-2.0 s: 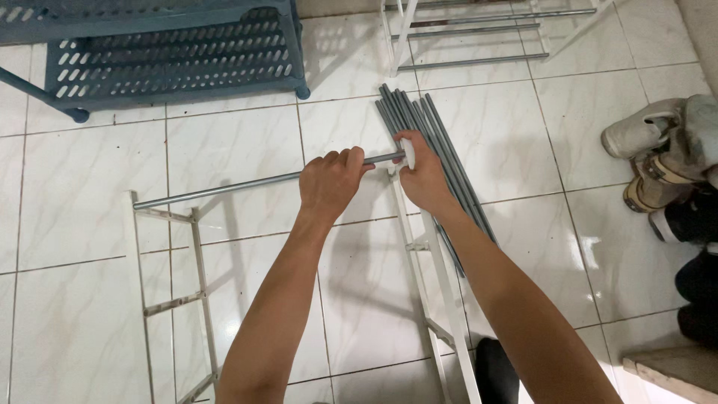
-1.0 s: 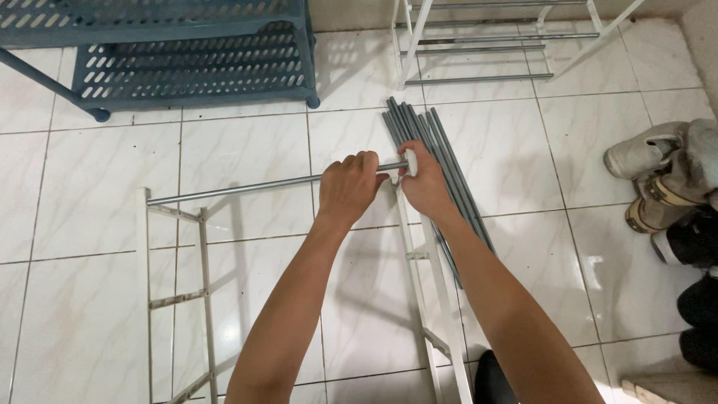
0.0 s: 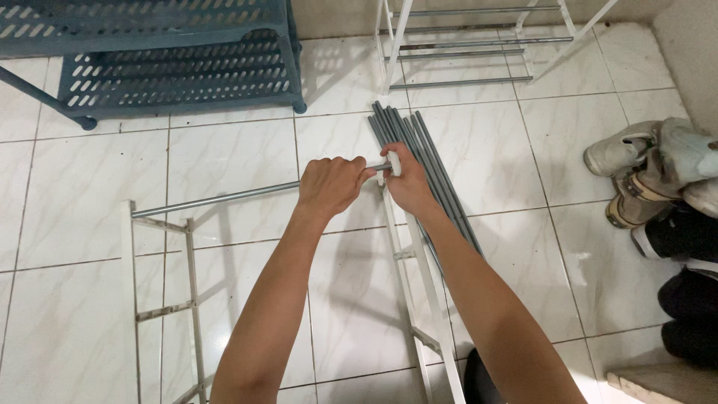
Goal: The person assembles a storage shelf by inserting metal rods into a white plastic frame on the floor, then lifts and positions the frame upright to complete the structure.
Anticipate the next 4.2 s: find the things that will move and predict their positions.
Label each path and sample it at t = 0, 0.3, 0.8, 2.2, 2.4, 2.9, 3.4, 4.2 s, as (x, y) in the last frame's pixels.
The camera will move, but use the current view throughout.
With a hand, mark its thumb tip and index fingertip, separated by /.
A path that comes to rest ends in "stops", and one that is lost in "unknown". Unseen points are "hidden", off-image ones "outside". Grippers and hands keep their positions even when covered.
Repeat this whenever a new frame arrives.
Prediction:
white plastic side frame: (421, 294) (422, 294) (423, 292) (420, 293) (420, 293) (420, 292) (423, 293) (418, 279)
gray metal rod: (261, 191) (264, 191) (261, 191) (252, 194) (252, 196) (256, 195) (234, 195) (238, 200)
left hand: (373, 173)/(352, 179) (379, 178)/(369, 167) (379, 175)/(367, 173) (378, 175)/(368, 172) (377, 176)/(368, 178) (372, 174)/(362, 173) (342, 176)/(331, 172) (381, 241)/(386, 213)
right hand: (388, 172)/(384, 154) (389, 170)/(385, 152) (388, 176)/(383, 154) (385, 180)/(377, 156) (384, 181)/(376, 158) (386, 181)/(379, 158) (408, 186)/(400, 157) (409, 157)/(398, 120)

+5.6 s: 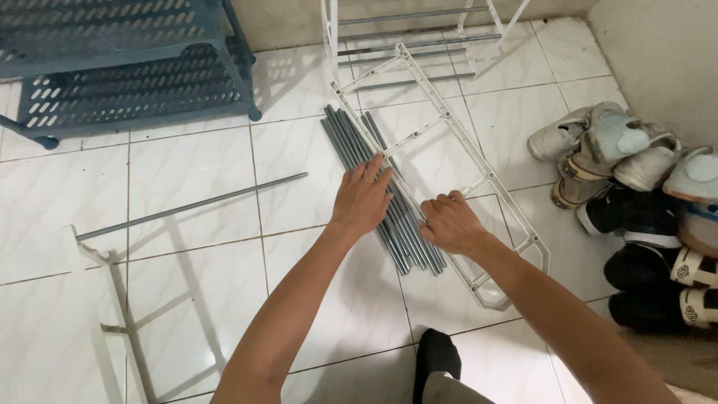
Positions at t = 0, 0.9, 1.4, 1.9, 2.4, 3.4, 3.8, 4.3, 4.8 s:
white plastic side frame: (447, 174) (444, 182) (456, 189) stops
white plastic side frame: (110, 329) (110, 329) (110, 329) (110, 329) (88, 369) (170, 352) (165, 382) (188, 351) (200, 342)
gray metal rod: (193, 205) (193, 205) (193, 205) (193, 205) (187, 208) (382, 226) (418, 248) hidden hidden
left hand: (390, 196)/(389, 168) (397, 219)/(403, 196) (386, 219)/(388, 199) (273, 227)/(273, 211) (95, 265)/(34, 239) (219, 219)/(213, 190) (264, 222)/(261, 189) (296, 219)/(303, 189) (309, 219)/(312, 183)
right hand: (423, 225)/(431, 215) (420, 213)/(428, 208) (399, 200)/(406, 192) (300, 214)/(294, 202) (167, 242)/(156, 215) (231, 209)/(237, 205) (270, 191)/(274, 203) (315, 200)/(319, 198) (327, 200)/(326, 202)

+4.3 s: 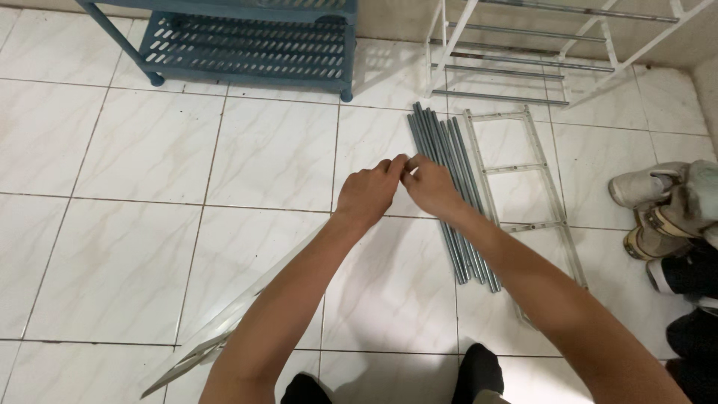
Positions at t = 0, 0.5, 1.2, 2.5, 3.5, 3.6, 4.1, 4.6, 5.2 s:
white plastic side frame: (267, 283) (280, 277) (275, 248) (305, 234) (314, 184) (324, 182) stops
gray metal rod: hidden hidden (504, 291) (456, 259) (463, 229) (463, 229) (467, 230) (489, 197) (525, 144)
left hand: (382, 187)/(397, 160) (394, 190)/(408, 156) (400, 189)/(419, 157) (354, 244)/(334, 227) (358, 207)/(352, 181) (360, 204)/(353, 179) (370, 200)/(361, 174) (403, 177)/(408, 171) (433, 214)/(420, 219)
right hand: (404, 173)/(408, 173) (417, 175)/(416, 177) (428, 171)/(420, 178) (408, 181)/(420, 165) (433, 192)/(449, 174) (439, 193)/(454, 174) (437, 188)/(449, 185) (414, 191)/(415, 178) (488, 192)/(466, 183)

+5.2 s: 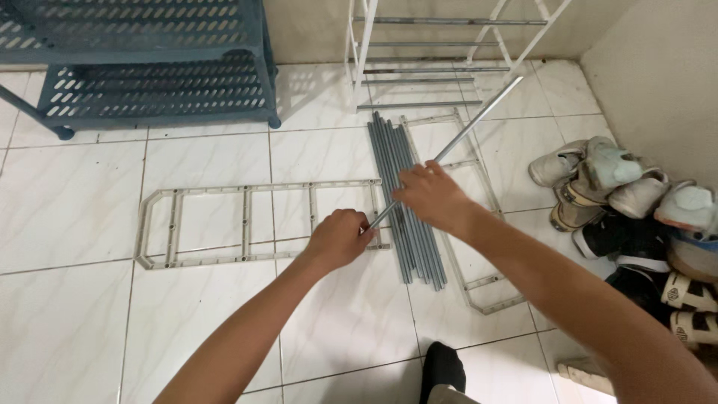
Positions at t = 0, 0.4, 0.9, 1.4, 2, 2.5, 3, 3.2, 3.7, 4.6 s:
gray metal rod: (443, 154) (395, 176) (392, 193) (397, 193) (403, 190) (380, 122) (238, 103) (186, 106) (89, 123) (79, 128)
left hand: (370, 232)/(360, 238) (398, 227)/(389, 236) (393, 234)/(386, 225) (380, 242)/(371, 228) (369, 234)/(372, 230) (378, 209)/(371, 197) (256, 190)/(251, 181) (225, 189)/(220, 187) (167, 186)/(162, 184) (151, 176)/(144, 170)
right hand: (419, 203)/(398, 197) (400, 195)/(414, 184) (393, 213)/(398, 215) (391, 208)/(400, 203) (403, 203)/(407, 201) (376, 176)/(378, 175) (270, 204)/(276, 183) (250, 214)/(252, 192) (212, 224)/(216, 198) (189, 240)/(189, 194)

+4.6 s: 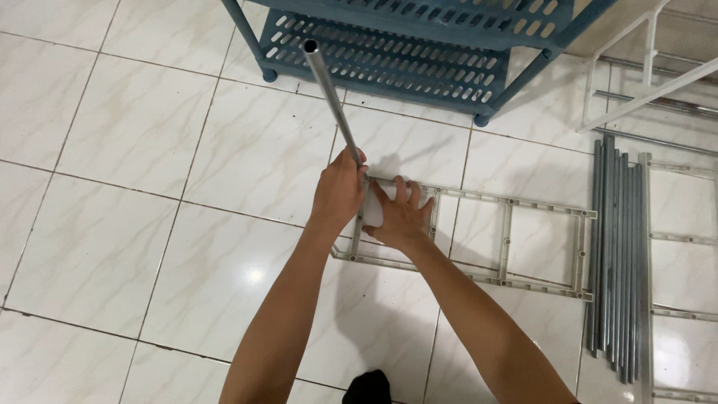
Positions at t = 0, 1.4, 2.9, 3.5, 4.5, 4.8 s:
gray metal rod: hidden hidden (663, 225) (692, 194) (485, 121) (519, 129)
left hand: (364, 168)/(360, 160) (421, 202)/(406, 205) (609, 263)/(586, 240) (486, 238)/(487, 229) (450, 183)/(449, 175) (456, 183)/(457, 178)
right hand: (364, 235)/(374, 183) (503, 218)/(504, 187) (607, 230)/(612, 222) (515, 213)/(522, 208) (435, 246)/(446, 200) (433, 243)/(445, 199)

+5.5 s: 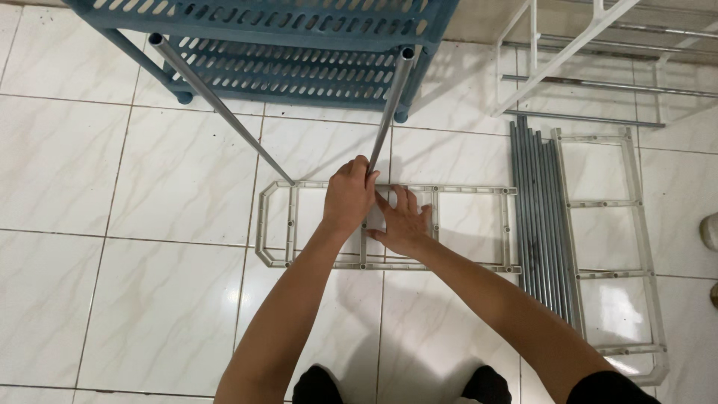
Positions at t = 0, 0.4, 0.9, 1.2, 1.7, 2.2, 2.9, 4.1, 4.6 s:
gray metal rod: hidden hidden hidden hidden (516, 213) (507, 218) (470, 123) (479, 104) (505, 126)
left hand: (376, 172)/(366, 168) (374, 188)/(360, 183) (485, 214)/(480, 207) (499, 220)/(496, 215) (485, 227)/(483, 223) (503, 246)/(492, 228) (449, 212)/(444, 203) (459, 172)/(461, 165) (460, 178)/(462, 173)
right hand: (366, 237)/(376, 193) (399, 226)/(404, 198) (503, 215)/(506, 208) (516, 231)/(523, 231) (511, 234)/(522, 237) (506, 237)/(510, 230) (461, 221)/(460, 201) (439, 237)/(446, 189) (440, 238)/(444, 187)

